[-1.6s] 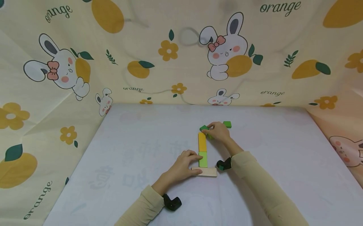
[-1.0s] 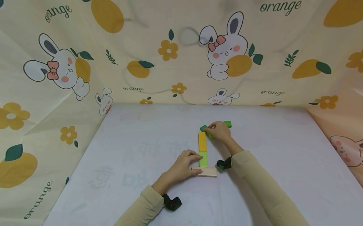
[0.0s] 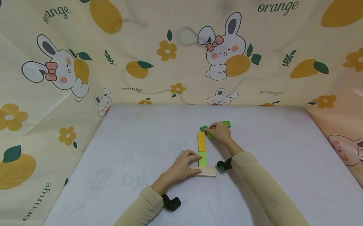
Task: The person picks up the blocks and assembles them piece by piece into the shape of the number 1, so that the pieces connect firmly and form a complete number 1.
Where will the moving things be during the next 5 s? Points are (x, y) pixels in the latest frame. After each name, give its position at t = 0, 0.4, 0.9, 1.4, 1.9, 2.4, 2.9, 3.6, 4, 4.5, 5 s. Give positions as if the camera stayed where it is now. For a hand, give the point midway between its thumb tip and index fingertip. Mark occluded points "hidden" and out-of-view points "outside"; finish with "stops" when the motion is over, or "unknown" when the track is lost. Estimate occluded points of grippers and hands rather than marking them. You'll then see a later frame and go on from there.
light green square block: (209, 136) (209, 136) (210, 135) (211, 134) (211, 134) (211, 134) (212, 132) (207, 128) (204, 128) (201, 127) (199, 128)
right hand: (211, 130) (212, 130) (214, 133) (215, 135) (215, 135) (215, 136) (216, 133) (211, 129) (208, 127) (204, 127) (202, 128)

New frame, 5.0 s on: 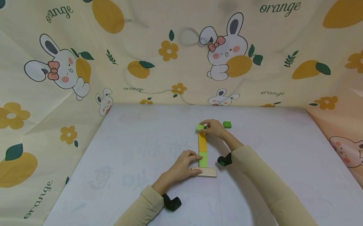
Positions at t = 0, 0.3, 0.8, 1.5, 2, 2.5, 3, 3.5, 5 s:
right hand: (203, 128) (202, 128) (201, 128) (200, 130) (201, 129) (201, 129) (201, 128) (202, 128) (217, 128)

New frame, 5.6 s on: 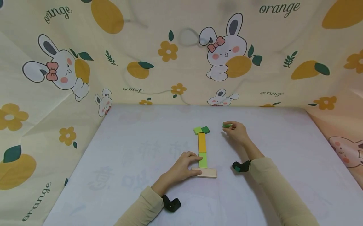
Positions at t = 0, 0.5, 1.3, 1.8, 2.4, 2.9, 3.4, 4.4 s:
medium green square block: (227, 126) (227, 125) (227, 125) (228, 125) (226, 126) (223, 127) (216, 128) (204, 131)
right hand: (227, 127) (232, 125) (232, 124) (232, 125) (231, 126) (227, 127) (221, 128) (209, 131)

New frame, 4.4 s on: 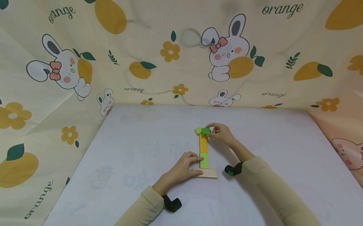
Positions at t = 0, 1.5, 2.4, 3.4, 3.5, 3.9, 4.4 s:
medium green square block: (205, 131) (194, 134) stops
right hand: (210, 131) (198, 134) (197, 135) (197, 133) (197, 133) (197, 132) (207, 130)

